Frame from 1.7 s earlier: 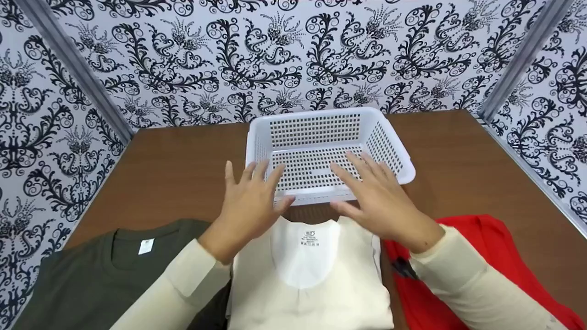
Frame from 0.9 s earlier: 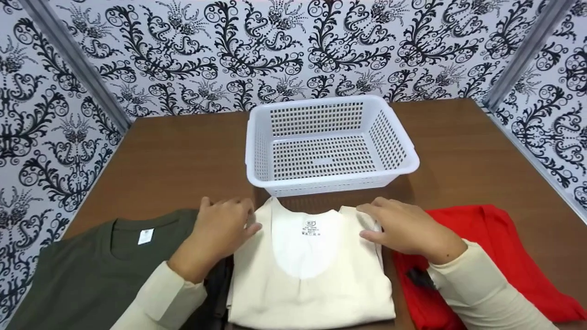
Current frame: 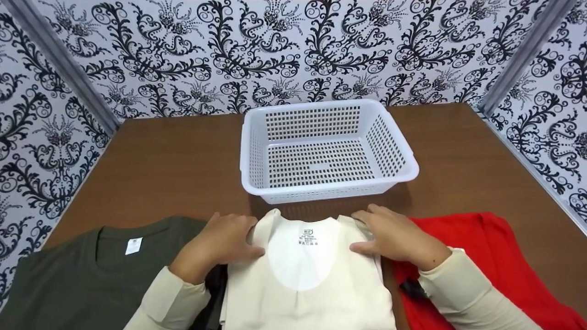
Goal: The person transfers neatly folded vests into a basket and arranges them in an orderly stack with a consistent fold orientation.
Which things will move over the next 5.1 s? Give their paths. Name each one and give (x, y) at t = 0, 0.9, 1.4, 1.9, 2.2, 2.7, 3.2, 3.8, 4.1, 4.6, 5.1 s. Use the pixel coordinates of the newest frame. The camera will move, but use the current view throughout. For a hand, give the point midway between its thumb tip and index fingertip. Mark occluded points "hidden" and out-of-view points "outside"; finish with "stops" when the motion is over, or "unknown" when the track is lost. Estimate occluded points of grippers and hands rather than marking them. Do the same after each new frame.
left hand: (257, 248) (267, 243) (256, 238) (258, 248) (260, 247) (259, 229) (255, 239) (256, 246) (260, 241) (255, 233) (258, 237)

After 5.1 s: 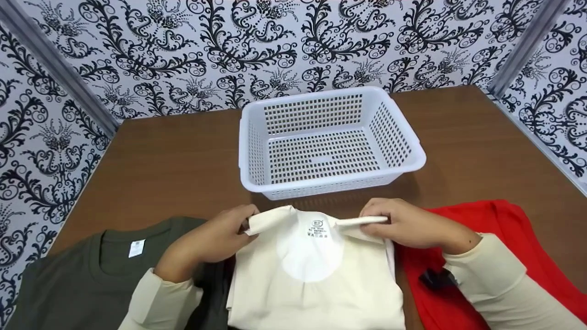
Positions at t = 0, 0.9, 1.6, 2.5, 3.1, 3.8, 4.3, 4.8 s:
folded cream vest: (315, 272) (317, 278) (319, 274) (330, 164) (334, 129) (327, 151) (324, 156) (323, 158)
left hand: (260, 234) (260, 254) (271, 238) (264, 131) (273, 107) (269, 129) (276, 138) (286, 151)
right hand: (365, 234) (368, 246) (368, 237) (390, 112) (374, 75) (366, 117) (362, 126) (353, 135)

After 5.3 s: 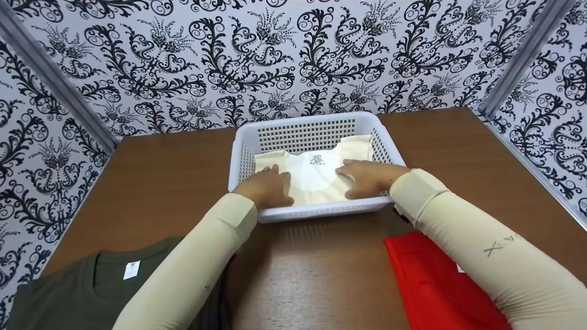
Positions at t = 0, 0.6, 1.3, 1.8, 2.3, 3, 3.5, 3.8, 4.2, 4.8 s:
folded red vest: (446, 288) (446, 288) (467, 299) (456, 298) (413, 297) (366, 295) (355, 294) stops
left hand: (292, 192) (291, 199) (291, 199) (294, 195) (293, 196) (293, 196) (293, 196) (293, 194) (306, 175) (328, 254)
right hand: (343, 185) (345, 169) (438, 280) (431, 294) (384, 300) (338, 308) (330, 306) (333, 307) (334, 308) (341, 311)

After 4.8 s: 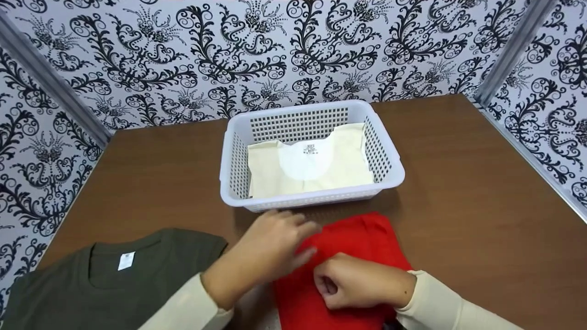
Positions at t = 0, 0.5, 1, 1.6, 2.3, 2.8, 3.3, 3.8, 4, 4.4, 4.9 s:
folded red vest: (349, 280) (349, 280) (349, 280) (349, 281) (347, 279) (331, 276) stops
left hand: (318, 241) (303, 260) (300, 256) (296, 256) (291, 267) (280, 247) (282, 264) (280, 259) (277, 258) (280, 252) (282, 263)
right hand: (332, 296) (337, 307) (352, 247) (360, 232) (368, 239) (356, 232) (354, 247) (354, 246) (355, 244) (352, 238) (353, 244)

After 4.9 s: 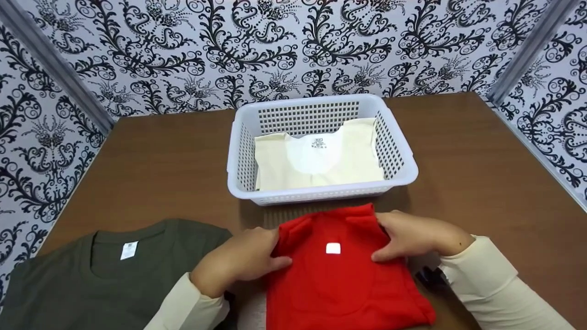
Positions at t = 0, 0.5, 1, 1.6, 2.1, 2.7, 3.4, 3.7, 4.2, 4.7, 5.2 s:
folded red vest: (341, 272) (340, 271) (339, 270) (340, 249) (333, 191) (323, 148) (324, 141) (320, 142) (319, 154) (317, 160) (316, 160)
left hand: (289, 257) (285, 265) (287, 264) (289, 246) (274, 186) (274, 132) (278, 124) (278, 125) (280, 140) (274, 139) (287, 154)
right hand: (362, 241) (368, 251) (359, 242) (375, 221) (377, 161) (358, 106) (359, 107) (356, 107) (358, 122) (354, 128) (340, 151)

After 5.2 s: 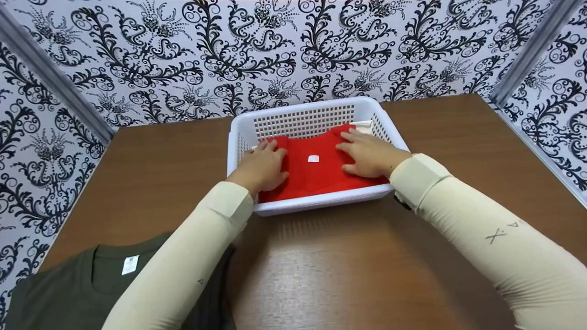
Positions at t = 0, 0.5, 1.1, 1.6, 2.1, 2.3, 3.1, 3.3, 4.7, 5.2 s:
folded dark green vest: (103, 293) (103, 293) (103, 293) (103, 293) (103, 293) (103, 293) (116, 326) (120, 328) outside outside
left hand: (287, 164) (289, 171) (273, 161) (173, 192) (73, 242) (62, 251) (64, 286) (71, 290) (144, 290) (165, 290)
right hand: (341, 159) (342, 164) (320, 153) (265, 245) (235, 247) (232, 246) (208, 271) (210, 277) (300, 262) (334, 258)

